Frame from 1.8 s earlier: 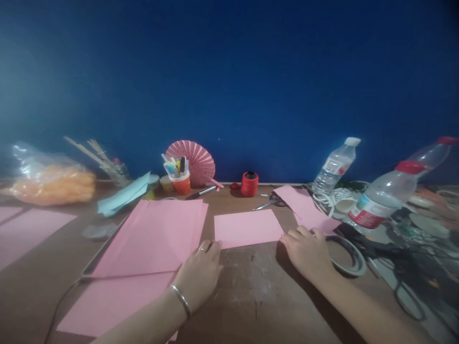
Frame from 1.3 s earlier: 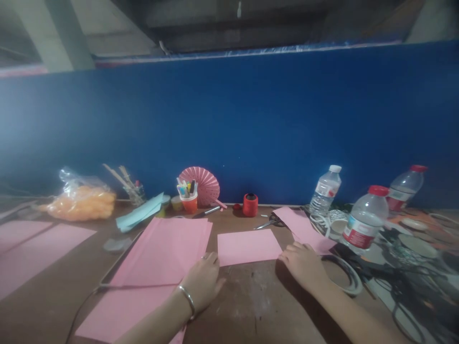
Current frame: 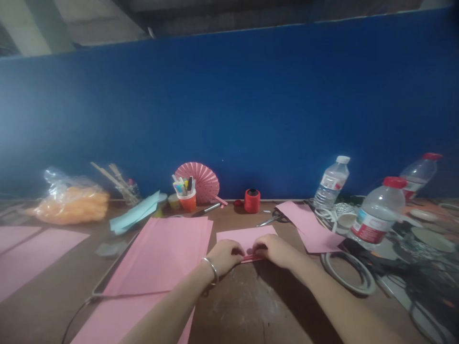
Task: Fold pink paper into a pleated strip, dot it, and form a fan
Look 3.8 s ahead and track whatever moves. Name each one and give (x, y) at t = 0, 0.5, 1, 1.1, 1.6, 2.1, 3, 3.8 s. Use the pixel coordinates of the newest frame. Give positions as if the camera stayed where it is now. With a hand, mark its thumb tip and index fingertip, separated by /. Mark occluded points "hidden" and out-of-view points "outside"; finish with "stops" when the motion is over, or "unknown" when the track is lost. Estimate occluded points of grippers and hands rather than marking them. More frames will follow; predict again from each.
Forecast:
pink paper sheet: (248, 243) (250, 243) (249, 243) (249, 243) (249, 243) (246, 243) (248, 241) (267, 249)
left hand: (242, 258)/(245, 257) (241, 260)/(247, 252) (242, 254)/(245, 257) (242, 255)/(244, 257) (241, 256)/(241, 258) (242, 247)/(241, 252) (240, 250)/(242, 247) (240, 255)/(243, 237)
right hand: (260, 252)/(254, 255) (261, 248)/(256, 254) (256, 252)/(256, 256) (258, 254)/(256, 256) (261, 253)/(261, 254) (254, 249)/(254, 248) (256, 245)/(257, 249) (273, 234)/(273, 238)

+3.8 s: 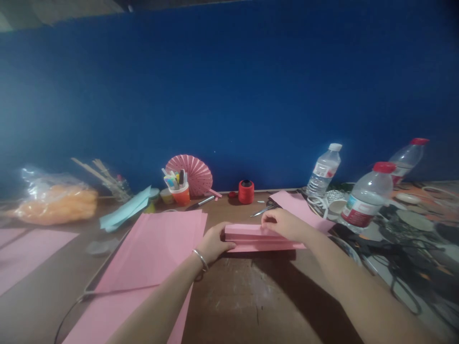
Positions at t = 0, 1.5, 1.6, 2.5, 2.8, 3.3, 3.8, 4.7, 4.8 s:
pink paper sheet: (260, 238) (247, 239) (247, 239) (260, 244) (255, 237) (248, 241) (247, 235) (250, 232) (250, 232)
left hand: (234, 246)/(236, 228) (236, 235)/(235, 234) (234, 234)/(234, 234) (234, 233)/(234, 233) (231, 229)/(230, 230) (235, 233)/(234, 235) (227, 226)/(226, 228) (222, 226)/(224, 221) (226, 229)/(225, 223)
right hand: (266, 224)/(265, 228) (244, 237)/(245, 236) (247, 234)/(245, 234) (264, 241)/(255, 232) (265, 231)/(261, 229) (244, 230)/(243, 235) (269, 223)/(267, 227) (278, 216)/(277, 220) (277, 217)/(276, 220)

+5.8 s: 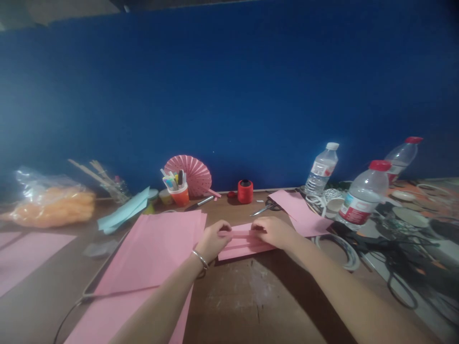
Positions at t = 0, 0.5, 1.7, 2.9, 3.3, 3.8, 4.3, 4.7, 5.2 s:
left hand: (229, 236)/(231, 232) (230, 237)/(231, 234) (229, 235)/(233, 233) (231, 238)/(232, 242) (234, 240)/(232, 246) (226, 237)/(225, 242) (249, 255)/(251, 235) (251, 259)/(250, 235) (239, 252)/(230, 238)
right hand: (257, 232)/(254, 233) (258, 233)/(254, 234) (258, 233)/(256, 234) (258, 235)/(251, 235) (259, 236)/(253, 238) (261, 238)/(257, 240) (270, 237)/(267, 242) (277, 236)/(276, 241) (259, 249)/(256, 244)

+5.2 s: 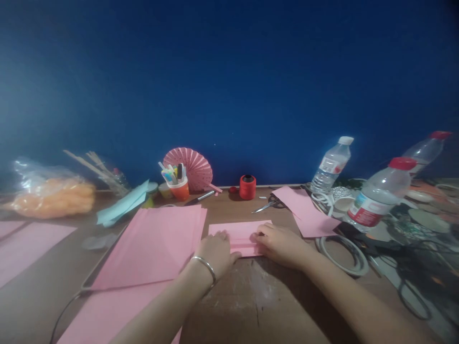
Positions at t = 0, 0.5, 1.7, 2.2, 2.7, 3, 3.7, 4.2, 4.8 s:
pink paper sheet: (242, 240) (242, 240) (244, 242) (249, 247) (246, 241) stops
left hand: (239, 251)/(230, 235) (221, 242)/(208, 240) (237, 239)/(237, 242) (240, 237)/(240, 235) (245, 245)/(242, 238) (243, 243)/(237, 240) (245, 245)/(240, 243) (238, 237)/(237, 240) (242, 239)/(238, 240)
right hand: (260, 248)/(257, 243) (258, 249)/(257, 244) (254, 240)/(255, 245) (260, 236)/(257, 240) (256, 244)/(254, 238) (252, 244)/(251, 239) (252, 243)/(249, 244) stops

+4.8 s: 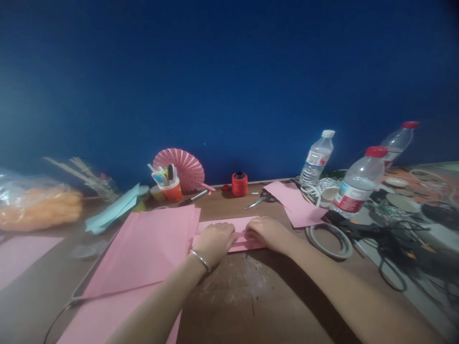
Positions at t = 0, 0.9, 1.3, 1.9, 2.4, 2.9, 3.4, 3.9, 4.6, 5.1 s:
left hand: (235, 235)/(232, 236) (238, 235)/(235, 237) (234, 232)/(233, 234) (233, 233)/(239, 225) (236, 234)/(237, 235) (237, 235)/(236, 237) (245, 233)/(242, 236) (244, 233)/(241, 236) (234, 233)/(234, 234) (238, 240)/(238, 237)
right hand: (248, 236)/(249, 237) (252, 236)/(247, 217) (253, 230)/(248, 209) (257, 217)/(255, 207) (249, 233)/(245, 226) (253, 226)/(250, 228) (252, 229)/(250, 228) (262, 217)/(260, 220) (260, 223)/(261, 227) (256, 231)/(256, 236)

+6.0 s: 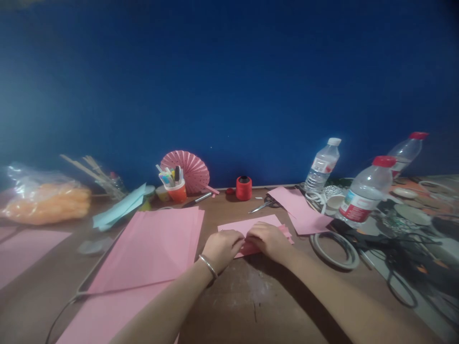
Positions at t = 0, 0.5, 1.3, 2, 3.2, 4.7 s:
pink paper sheet: (248, 237) (246, 236) (243, 238) (242, 239) (241, 234) (259, 236)
left hand: (243, 241)/(244, 244) (231, 231)/(232, 236) (239, 240)/(238, 241) (237, 238)/(236, 242) (232, 235)/(233, 233) (239, 235)/(242, 235)
right hand: (248, 238)/(248, 242) (256, 233)/(257, 237) (253, 236)/(254, 241) (258, 233)/(258, 239) (258, 229)/(261, 235) (249, 234)/(249, 242)

